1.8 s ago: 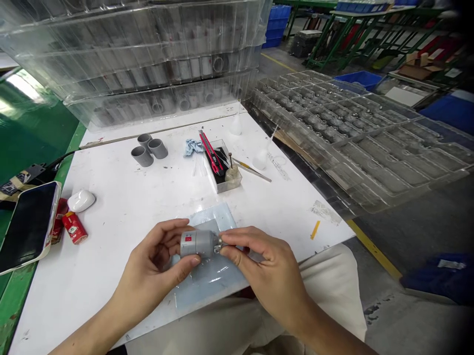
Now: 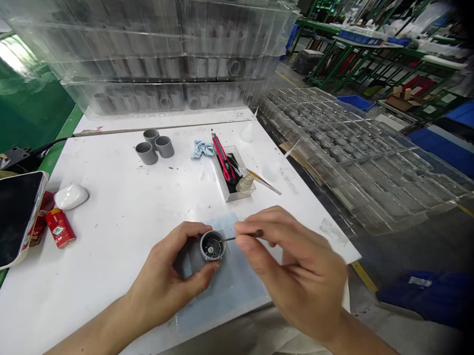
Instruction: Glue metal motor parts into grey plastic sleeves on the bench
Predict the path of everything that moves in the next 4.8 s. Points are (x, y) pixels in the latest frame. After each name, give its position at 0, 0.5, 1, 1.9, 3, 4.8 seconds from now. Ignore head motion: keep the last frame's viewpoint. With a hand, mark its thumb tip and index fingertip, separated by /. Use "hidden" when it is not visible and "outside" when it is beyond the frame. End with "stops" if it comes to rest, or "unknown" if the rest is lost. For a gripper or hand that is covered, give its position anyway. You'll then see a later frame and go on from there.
grey plastic sleeve: (207, 248) (206, 248) (207, 255) (209, 269) (213, 268) hidden
thin metal applicator rod: (238, 237) (229, 241) (302, 180) (243, 263) (323, 210) (252, 170)
white glue bottle: (271, 170) (271, 170) (271, 170) (271, 170) (271, 170) (297, 220)
left hand: (209, 260)/(212, 235) (210, 258)/(213, 234) (210, 262)/(215, 241) (207, 276)/(224, 252) (206, 273)/(228, 248) (84, 205)/(86, 188)
right hand: (243, 240)/(237, 232) (231, 241)/(222, 232) (307, 185)/(313, 178) (249, 268)/(240, 264) (330, 204)/(329, 209) (298, 225)/(292, 206)

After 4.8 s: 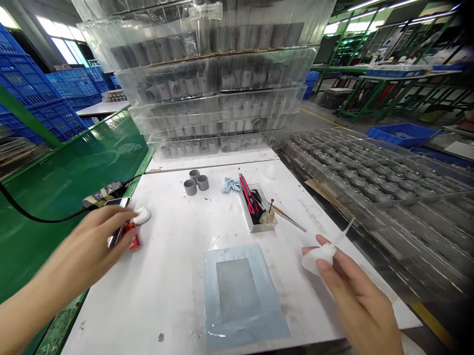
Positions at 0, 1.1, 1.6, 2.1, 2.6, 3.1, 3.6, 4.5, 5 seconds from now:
white glue bottle: (318, 257) (352, 330) (331, 332) (321, 325) (312, 318) (313, 318) (317, 320) (316, 323) (329, 315)
grey plastic sleeve: (190, 187) (232, 286) (232, 285) (230, 287) (232, 288) stops
left hand: (155, 222)/(156, 211) (232, 292)/(231, 267) (231, 278)/(234, 273) (235, 298)/(229, 272) (237, 298)/(232, 274) (236, 298)/(232, 274) (232, 300)/(235, 277) (228, 305)/(236, 278) (228, 306)/(237, 285)
right hand: (318, 263)/(314, 244) (348, 334)/(319, 304) (318, 334)/(302, 304) unknown

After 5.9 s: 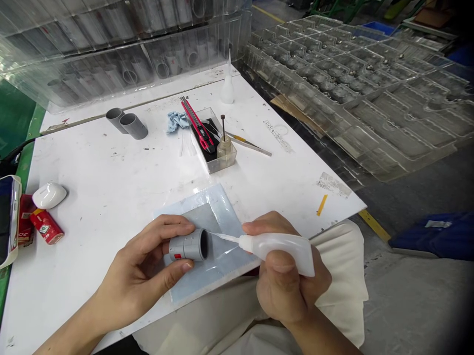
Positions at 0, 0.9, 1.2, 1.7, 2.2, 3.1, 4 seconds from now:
white glue bottle: (280, 249) (283, 250) (303, 237) (295, 247) (263, 238) (260, 235) (285, 234)
left hand: (186, 257)/(193, 231) (186, 258)/(193, 232) (189, 264)/(190, 231) (182, 255)/(182, 247) (177, 252)/(189, 253) (177, 252)/(189, 253) (184, 254)/(184, 228)
right hand: (263, 251)/(254, 233) (276, 249)/(254, 239) (315, 232)/(271, 232) (294, 244)/(261, 242) (252, 235)/(233, 241) (250, 232)/(233, 237) (286, 230)/(255, 233)

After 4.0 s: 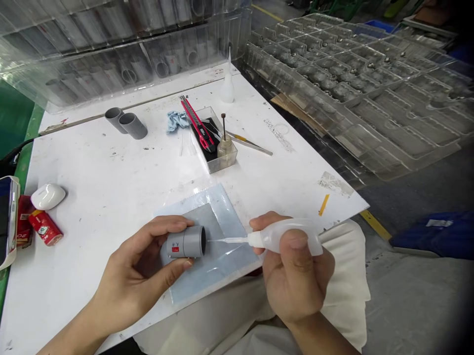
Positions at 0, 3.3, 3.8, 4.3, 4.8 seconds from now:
white glue bottle: (287, 235) (256, 124) stops
metal motor part: hidden hidden (292, 199) (283, 199) (254, 211)
right hand: (289, 231)/(257, 234) outside (300, 207)/(285, 201) (299, 204)/(278, 194) (263, 216)/(256, 212)

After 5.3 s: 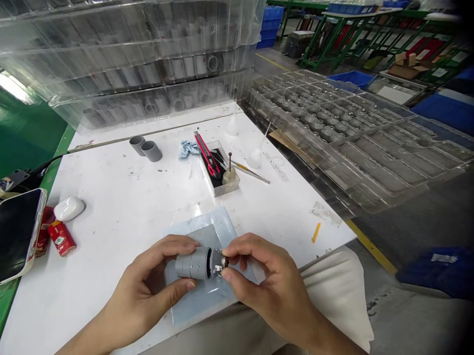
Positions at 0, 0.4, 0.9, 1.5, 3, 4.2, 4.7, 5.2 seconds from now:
thin metal applicator rod: (230, 163) (230, 163) (230, 163) (230, 163) (250, 149) (229, 237) (228, 170) (274, 240)
grey plastic sleeve: (193, 263) (193, 264) (193, 265) (192, 261) (190, 247) (190, 251) (196, 269) (194, 268)
metal motor part: (218, 263) (216, 265) (215, 265) (214, 258) (198, 245) (197, 249) hidden hidden
left hand: (190, 276)/(193, 253) (190, 275)/(193, 254) (191, 277)/(194, 255) (191, 273)/(186, 244) (197, 258)/(196, 231) (198, 262)/(197, 233) (196, 272)/(206, 252) (198, 271)/(207, 249)
right hand: (225, 270)/(224, 258) (222, 271)/(220, 259) (221, 271)/(220, 259) (217, 259)/(216, 257) (249, 142)/(249, 139) (227, 234)/(211, 228) (226, 161)/(225, 164) (269, 243)/(260, 227)

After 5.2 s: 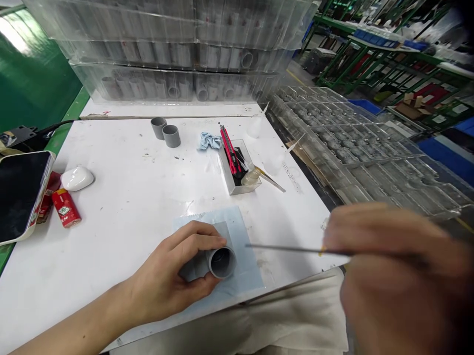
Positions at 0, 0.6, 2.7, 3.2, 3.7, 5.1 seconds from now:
thin metal applicator rod: (326, 251) (241, 253) (259, 163) stops
white glue bottle: (276, 162) (276, 162) (293, 155) (327, 194) (330, 229) (312, 285)
grey plastic sleeve: (171, 136) (171, 136) (171, 136) (171, 136) (182, 168) (200, 265)
right hand: (324, 254)/(328, 238) (243, 254)/(235, 250) (285, 162)/(283, 158) (320, 197)/(312, 183) (323, 237)/(322, 212) (292, 286)/(281, 267)

